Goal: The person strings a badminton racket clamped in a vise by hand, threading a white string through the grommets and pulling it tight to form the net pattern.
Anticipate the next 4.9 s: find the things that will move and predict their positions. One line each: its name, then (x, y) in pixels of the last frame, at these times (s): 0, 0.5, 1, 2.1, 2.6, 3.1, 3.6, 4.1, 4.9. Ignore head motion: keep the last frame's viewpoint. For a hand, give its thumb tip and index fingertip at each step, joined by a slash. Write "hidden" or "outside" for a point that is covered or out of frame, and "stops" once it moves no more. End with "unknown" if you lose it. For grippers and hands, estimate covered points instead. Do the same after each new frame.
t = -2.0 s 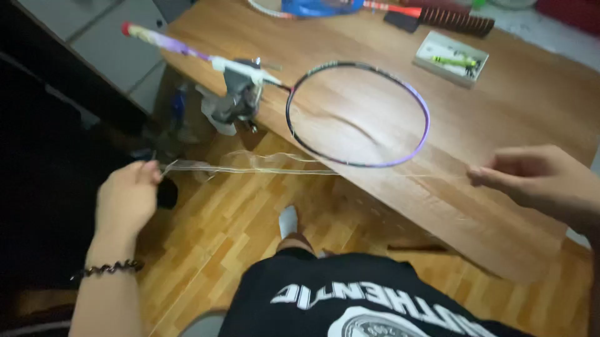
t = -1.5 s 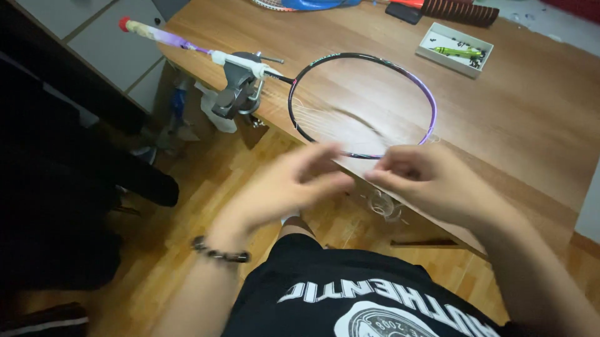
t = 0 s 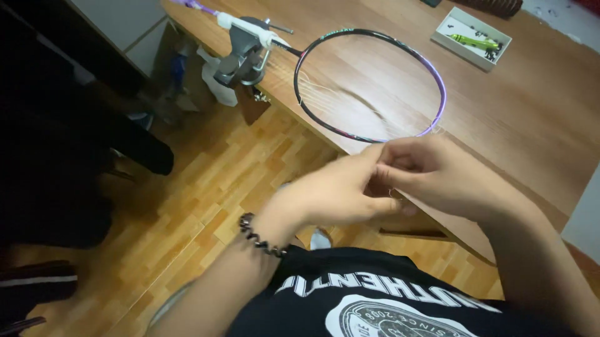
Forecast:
white racket string: (391, 194) (315, 136) (388, 203) (320, 130) (417, 209) (330, 142) (402, 202) (340, 133) (351, 166)
left hand: (404, 205)/(393, 171) (11, 94)/(45, 95) (358, 193)/(374, 193) (121, 88)/(135, 83) (400, 183)/(397, 183) (213, 108)/(226, 110) (374, 144)/(382, 158) (220, 91)/(231, 113) (239, 106)/(245, 87)
right hand: (368, 173)/(369, 180) (480, 161)/(490, 176) (381, 170)/(389, 187) (466, 155)/(471, 176) (402, 162)/(394, 181) (457, 159)/(454, 187) (423, 166)/(406, 172) (473, 168)/(469, 193) (456, 150)/(445, 169)

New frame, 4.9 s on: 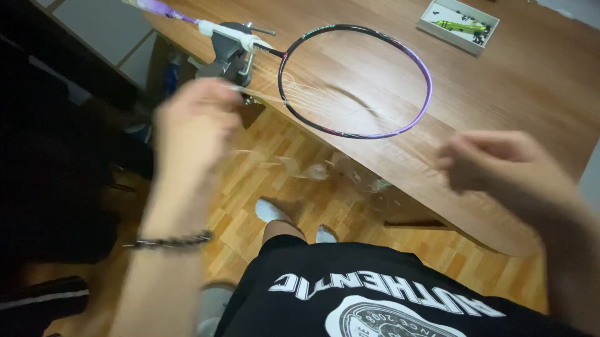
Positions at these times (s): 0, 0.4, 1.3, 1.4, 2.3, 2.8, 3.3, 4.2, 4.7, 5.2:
white racket string: (347, 168) (404, 206) (407, 205) (404, 202) (312, 136) (420, 204) (388, 194) (422, 209) (358, 177) (392, 207)
left hand: (229, 116)/(234, 97) (263, 120)/(246, 110) (376, 153)/(379, 137) (388, 165)/(396, 163) (38, 94)/(72, 99) (414, 183)/(415, 179) (215, 108)/(215, 97) (386, 175)/(379, 163) (178, 140)/(179, 142) (273, 148)/(289, 142)
right hand: (453, 145)/(444, 164) (422, 162)/(420, 186) (415, 152)/(415, 182) (407, 158)/(411, 190) (486, 162)/(484, 183) (408, 173)/(410, 188) (453, 175)/(460, 194) (411, 174)/(417, 192) (453, 185)/(461, 205) (426, 184)/(433, 206)

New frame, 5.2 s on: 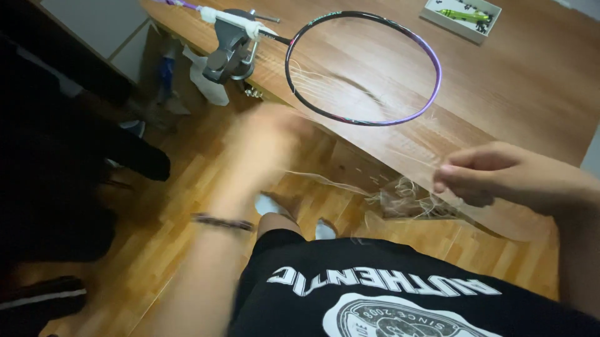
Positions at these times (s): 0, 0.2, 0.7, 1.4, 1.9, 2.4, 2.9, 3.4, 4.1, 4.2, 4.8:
white racket string: (403, 195) (355, 155) (437, 180) (394, 180) (331, 150) (402, 200) (370, 165) (327, 121) (372, 127) (356, 119) (416, 138)
left hand: (282, 137)/(297, 131) (146, 121)/(149, 109) (416, 197)/(422, 185) (307, 129)/(337, 135) (4, 103)/(27, 107) (403, 172)/(394, 175) (187, 92)/(173, 88) (170, 62)/(170, 66) (297, 86)/(312, 82) (197, 57)/(215, 67) (428, 144)/(433, 171)
right hand: (438, 172)/(443, 194) (460, 171)/(461, 194) (474, 154)/(466, 175) (420, 193)/(420, 172) (478, 156)/(468, 171) (406, 154)/(402, 173) (455, 160)/(457, 181) (468, 157)/(466, 181) (451, 153)/(452, 184) (472, 159)/(464, 181) (444, 144)/(427, 138)

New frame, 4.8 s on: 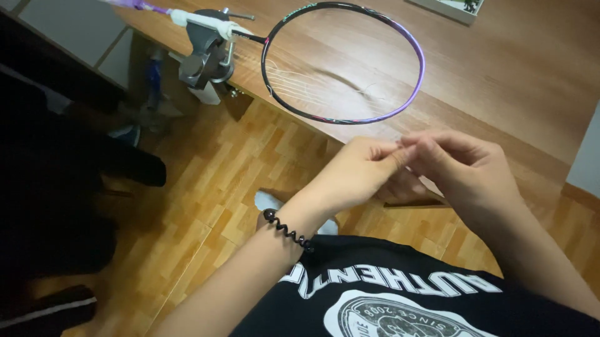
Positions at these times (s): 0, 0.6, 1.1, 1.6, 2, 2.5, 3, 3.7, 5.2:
white racket string: (398, 140) (409, 125) (415, 145) (405, 138) (400, 138) (402, 142) (392, 144) (356, 87) (343, 99)
left hand: (411, 147)/(418, 173) (399, 122)/(400, 138) (398, 224)/(406, 225) (358, 216)/(370, 216) (356, 208)/(365, 210) (357, 213)/(368, 214) (342, 211)/(340, 213) (254, 61)/(255, 45) (251, 77)/(269, 65)
right hand: (427, 145)/(410, 139) (470, 133)/(458, 130) (425, 106)/(423, 108) (418, 104)/(419, 110) (421, 106)/(421, 111) (426, 107)/(419, 108) (418, 101)/(415, 105) (275, 69)/(279, 72) (275, 63)/(284, 70)

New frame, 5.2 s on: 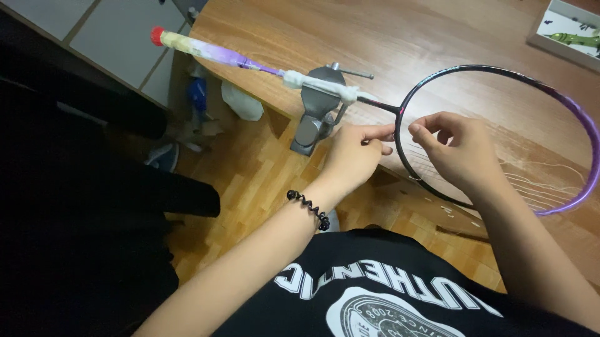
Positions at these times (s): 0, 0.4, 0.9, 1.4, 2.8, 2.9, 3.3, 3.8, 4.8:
white racket string: (523, 185) (525, 184) (522, 184) (524, 187) (525, 188) (527, 189) (530, 189) (529, 186) (478, 186)
left hand: (377, 141)/(396, 125) (376, 141)/(392, 125) (375, 140)/(390, 125) (387, 129)/(392, 133) (392, 141)/(396, 128) (391, 141)/(393, 126) (391, 147)/(400, 129) (395, 127)/(393, 128) (295, 140)/(306, 142)
right hand: (413, 129)/(415, 131) (413, 127)/(417, 130) (409, 131)/(412, 132) (409, 128)/(412, 132) (413, 130)/(418, 133) (413, 131)/(417, 132) (414, 132)/(416, 137) (413, 131)/(415, 128) (342, 160)/(346, 158)

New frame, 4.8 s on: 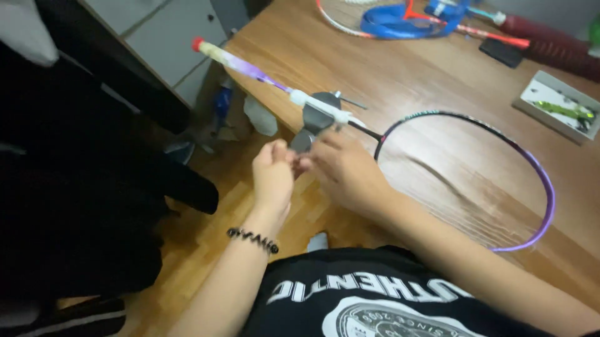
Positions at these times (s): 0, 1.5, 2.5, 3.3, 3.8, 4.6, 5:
white racket string: (422, 204) (297, 171) (307, 183) (293, 164) (352, 180) (346, 182) (289, 189)
left hand: (282, 143)/(290, 147) (145, 199)/(162, 208) (247, 191)/(254, 203) (153, 200)/(160, 203) (342, 190)/(342, 207) (327, 202)/(338, 191) (225, 194)/(220, 204)
right hand: (308, 159)/(312, 159) (339, 152)/(327, 163) (345, 160)/(339, 162) (332, 160)/(320, 155) (301, 273)/(293, 282) (305, 261)/(303, 265) (327, 178)/(314, 174)

